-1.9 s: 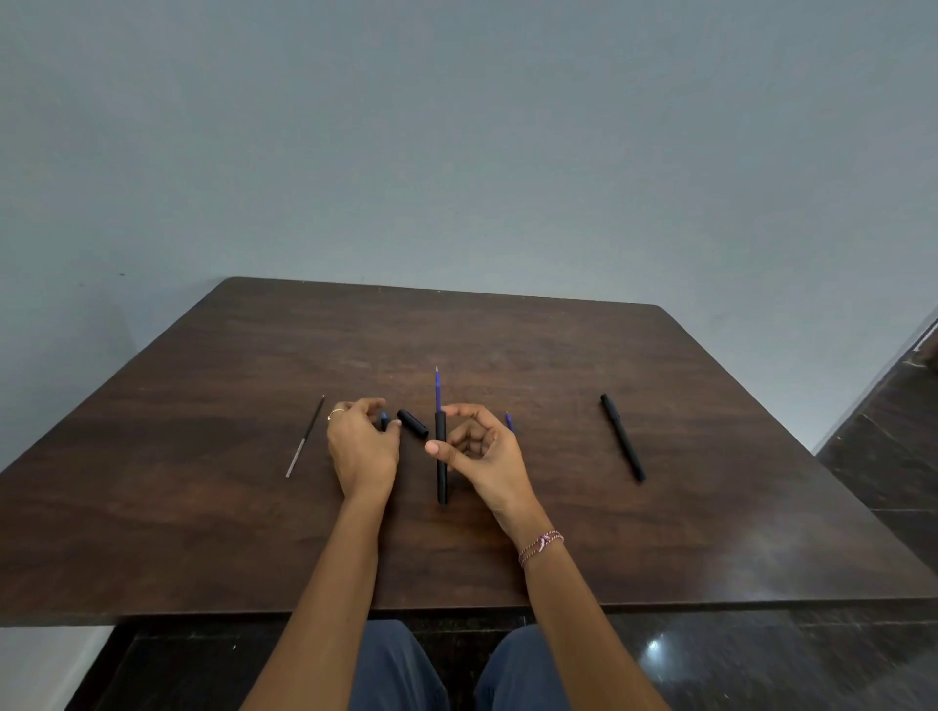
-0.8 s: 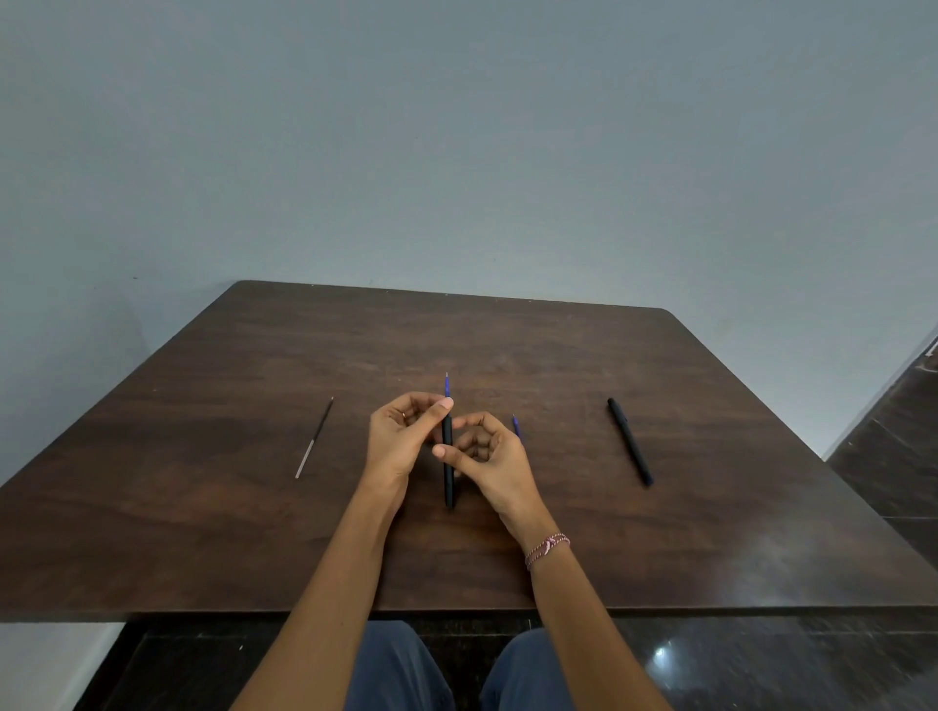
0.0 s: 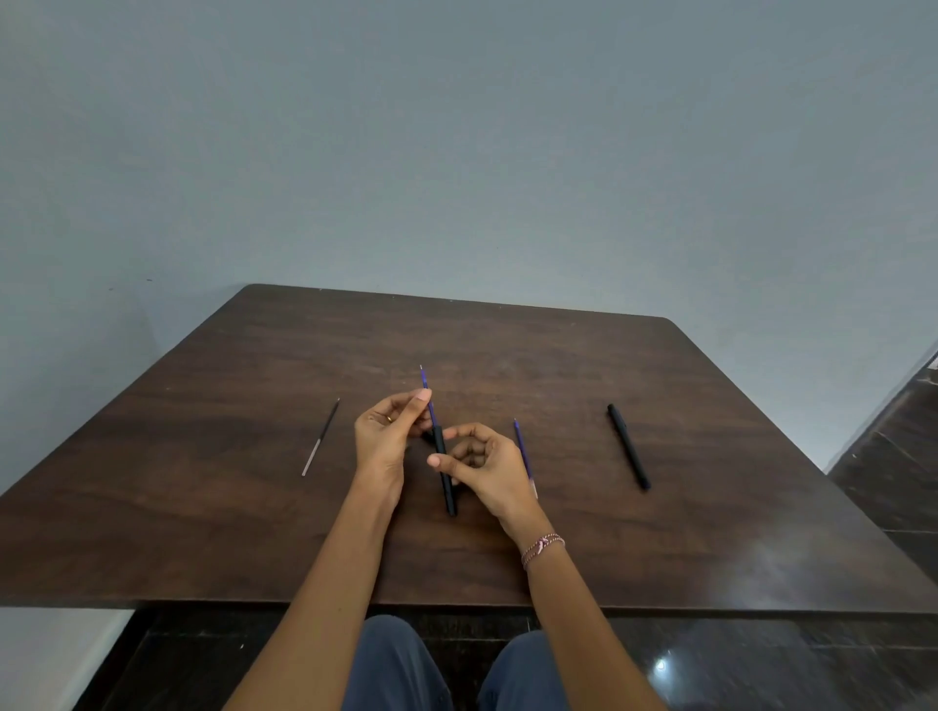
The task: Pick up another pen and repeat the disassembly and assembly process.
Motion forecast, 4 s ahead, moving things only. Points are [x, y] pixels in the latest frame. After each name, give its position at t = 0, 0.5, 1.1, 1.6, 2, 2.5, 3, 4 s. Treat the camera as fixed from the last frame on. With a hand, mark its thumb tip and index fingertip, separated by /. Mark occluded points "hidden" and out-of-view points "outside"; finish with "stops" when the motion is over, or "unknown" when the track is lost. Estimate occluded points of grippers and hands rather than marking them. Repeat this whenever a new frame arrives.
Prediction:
black pen barrel: [446, 472] [442, 477] [440, 482] [439, 480] [439, 480] [438, 481] [447, 460] [468, 444]
blue ink cartridge: [429, 403] [409, 396] [367, 384] [308, 421] [297, 446] stops
left hand: [426, 395]/[424, 396] [402, 380]/[400, 380] [352, 360]/[349, 362] [308, 393]/[305, 393] [315, 413]/[307, 416] [313, 405]/[303, 420] [418, 390]/[417, 390] [474, 461]/[466, 431]
right hand: [426, 461]/[439, 437] [422, 463]/[434, 440] [419, 470]/[425, 445] [419, 470]/[425, 446] [421, 469]/[427, 444] [422, 470]/[428, 443] [436, 447]/[458, 402] [466, 426]/[481, 403]

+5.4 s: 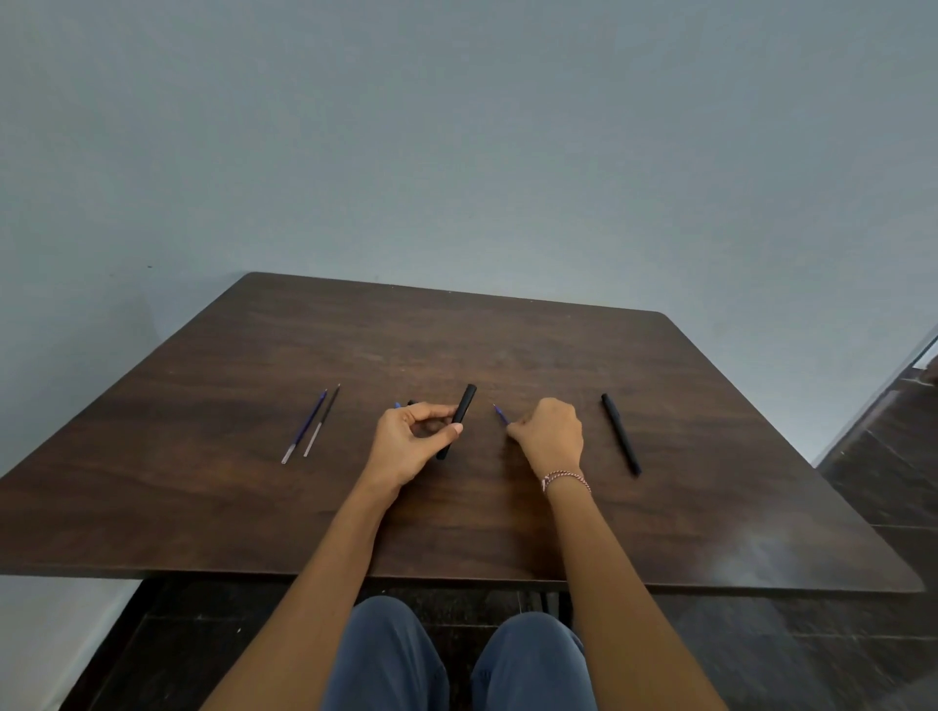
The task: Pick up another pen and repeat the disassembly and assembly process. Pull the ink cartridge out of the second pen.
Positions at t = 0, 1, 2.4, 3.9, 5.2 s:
black pen barrel: [456, 421] [467, 430] [462, 423] [440, 397] [362, 390]
blue ink cartridge: [504, 421] [554, 397] [514, 393] [458, 349] [350, 341]
left hand: [457, 429]/[455, 409] [464, 444]/[475, 420] [469, 433]/[472, 421] [443, 405]/[444, 394] [367, 390]/[358, 387]
right hand: [513, 428]/[524, 435] [567, 392]/[567, 394] [503, 402]/[503, 409] [531, 392]/[518, 391] [402, 400]/[402, 396]

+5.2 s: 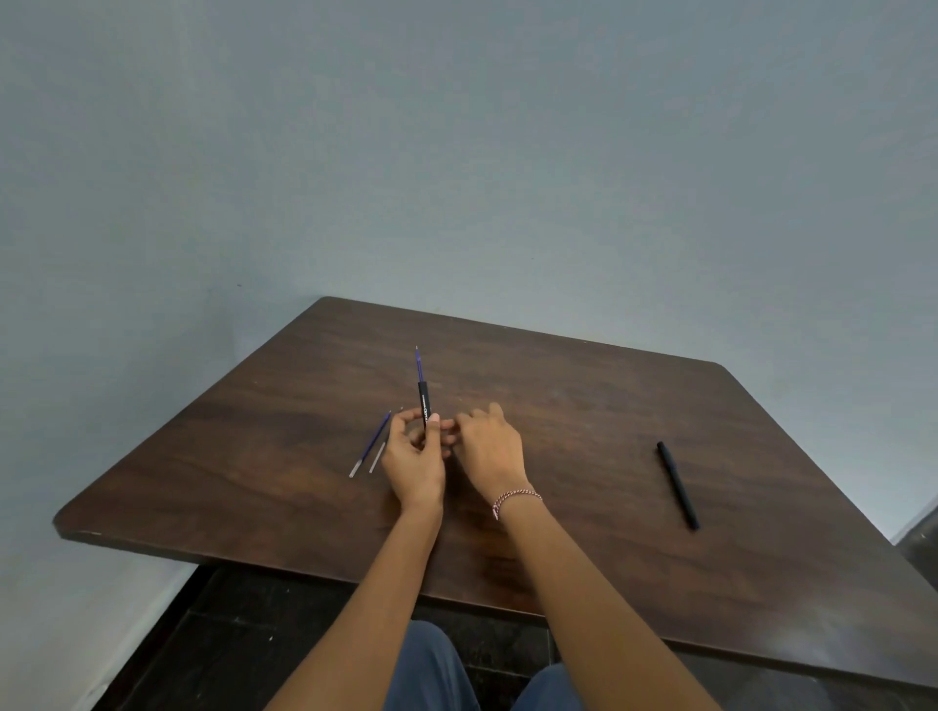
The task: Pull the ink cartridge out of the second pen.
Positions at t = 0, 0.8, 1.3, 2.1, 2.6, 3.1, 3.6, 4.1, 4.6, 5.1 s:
black pen barrel: [427, 415] [475, 424] [511, 452] [518, 466] [517, 463] stops
blue ink cartridge: [421, 368] [493, 380] [545, 419] [558, 441] [553, 441] hidden hidden hidden hidden hidden
blue and black pen tip section: hidden [522, 407] [578, 423] [600, 424] [585, 424] [562, 429] stops
left hand: [432, 415]/[423, 411] [479, 429]/[479, 426] [514, 462]/[511, 455] [522, 477]/[523, 465] [521, 476]/[520, 462] [521, 475]/[520, 461] [519, 474]/[520, 460] stops
right hand: [462, 428]/[461, 424] [519, 415]/[525, 417] [576, 422]/[589, 415] [594, 420]/[616, 411] [580, 421]/[597, 409] [557, 430]/[567, 414] [557, 432]/[564, 413] [551, 425]/[563, 411] [556, 429]/[563, 415] [550, 425]/[551, 417]

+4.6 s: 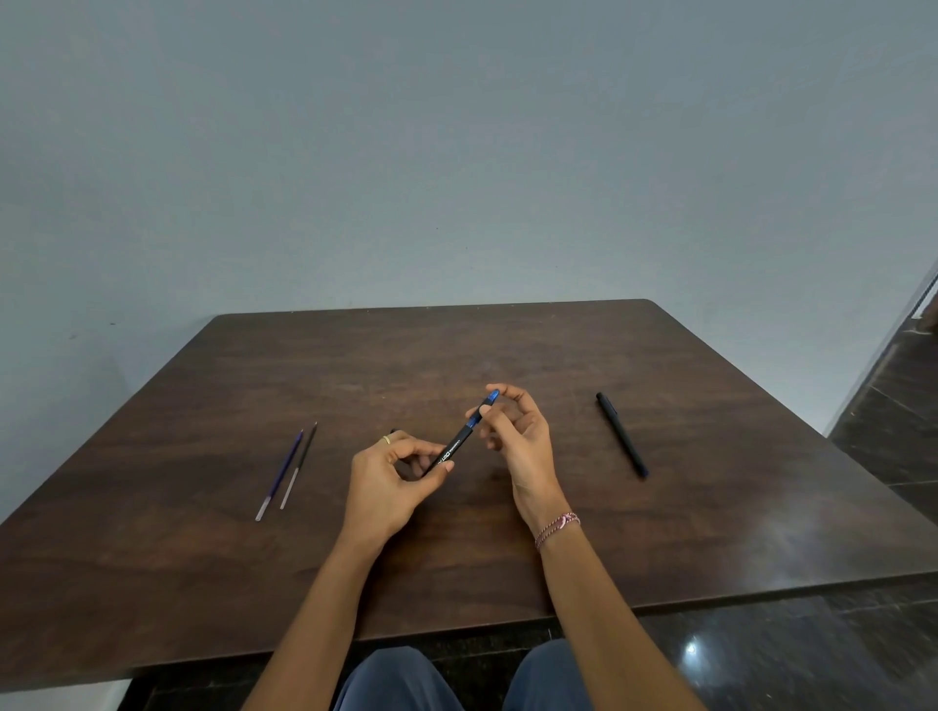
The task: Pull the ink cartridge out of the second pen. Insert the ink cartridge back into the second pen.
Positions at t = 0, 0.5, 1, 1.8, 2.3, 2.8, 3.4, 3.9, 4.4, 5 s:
right hand: [481, 408]/[486, 392] [474, 406]/[473, 397] [479, 404]/[471, 392] [491, 404]/[492, 373] [479, 407]/[484, 378] [493, 406]/[477, 385] [480, 406]/[474, 388] [490, 402]/[488, 376] [482, 403]/[478, 382] [477, 409]/[476, 393]

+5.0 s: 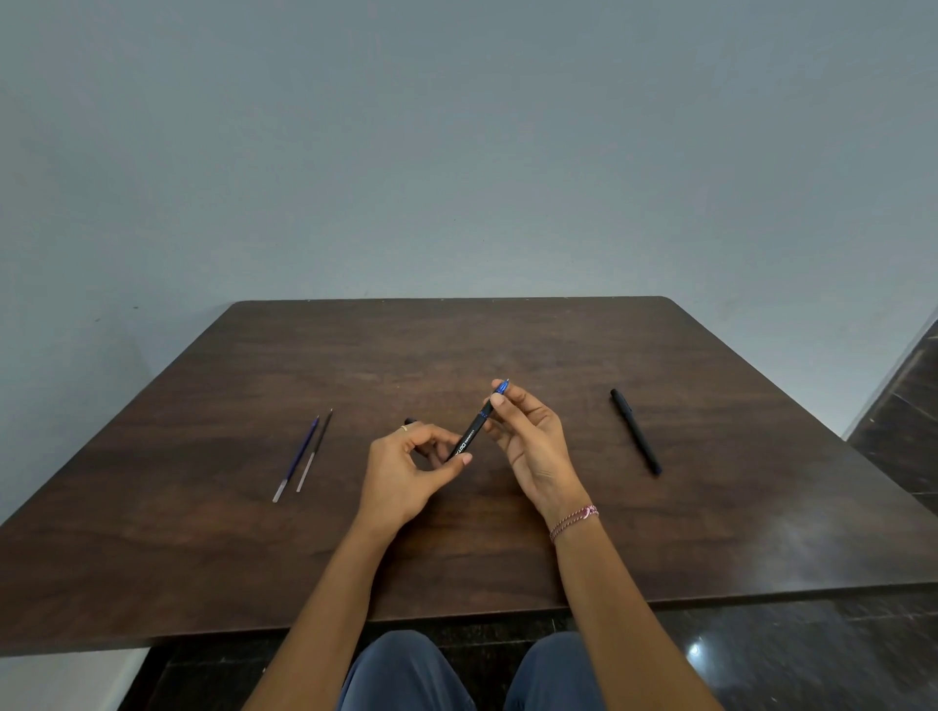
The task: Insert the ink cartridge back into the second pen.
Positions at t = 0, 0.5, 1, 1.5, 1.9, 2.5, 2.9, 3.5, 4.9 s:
black pen barrel: [463, 441] [463, 442] [463, 442] [464, 442] [461, 441] [462, 443] [461, 443] [450, 431] [422, 422]
blue and black pen tip section: [495, 397] [495, 397] [495, 398] [496, 398] [492, 396] [495, 398] [493, 399] [471, 385] [434, 374]
black pen cap with blue clip: [409, 422] [409, 422] [409, 422] [409, 422] [409, 422] [409, 422] [409, 422] hidden [460, 428]
left hand: [467, 458]/[463, 443] [466, 458]/[462, 443] [466, 459]/[462, 443] [467, 457]/[463, 442] [465, 457]/[461, 441] [465, 458]/[461, 441] [465, 457]/[461, 442] [454, 447]/[448, 437] [428, 433]/[422, 430]
right hand: [492, 401]/[492, 385] [492, 402]/[490, 381] [497, 401]/[490, 377] [504, 391]/[493, 375] [491, 404]/[488, 377] [491, 401]/[485, 383] [493, 403]/[487, 376] [505, 387]/[490, 374] [464, 432]/[454, 427]

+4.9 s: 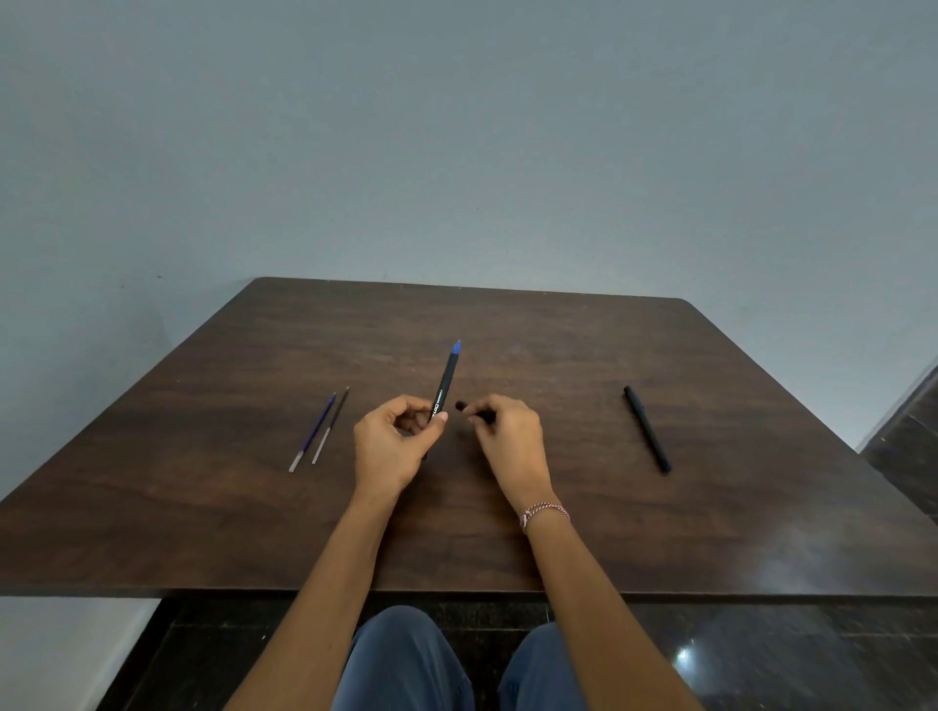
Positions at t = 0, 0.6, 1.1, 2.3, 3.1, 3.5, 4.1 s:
black pen barrel: [438, 405] [456, 411] [469, 430] [469, 434] [480, 428] [492, 430] [500, 439]
blue and black pen tip section: [453, 358] [479, 371] [501, 394] [504, 403] hidden hidden hidden
black pen cap with blue clip: [475, 412] [517, 383] [541, 375] [532, 379] [524, 381] [534, 384] [537, 395]
left hand: [443, 415]/[437, 412] [457, 426]/[452, 414] [472, 444]/[469, 428] [473, 448]/[474, 430] [478, 450]/[477, 411] [486, 463]/[486, 425] [489, 475]/[490, 441]
right hand: [477, 417]/[467, 412] [523, 393]/[527, 361] [535, 386]/[551, 357] [536, 377]/[545, 364] [498, 394]/[533, 368] [516, 385]/[544, 370] [514, 404]/[543, 383]

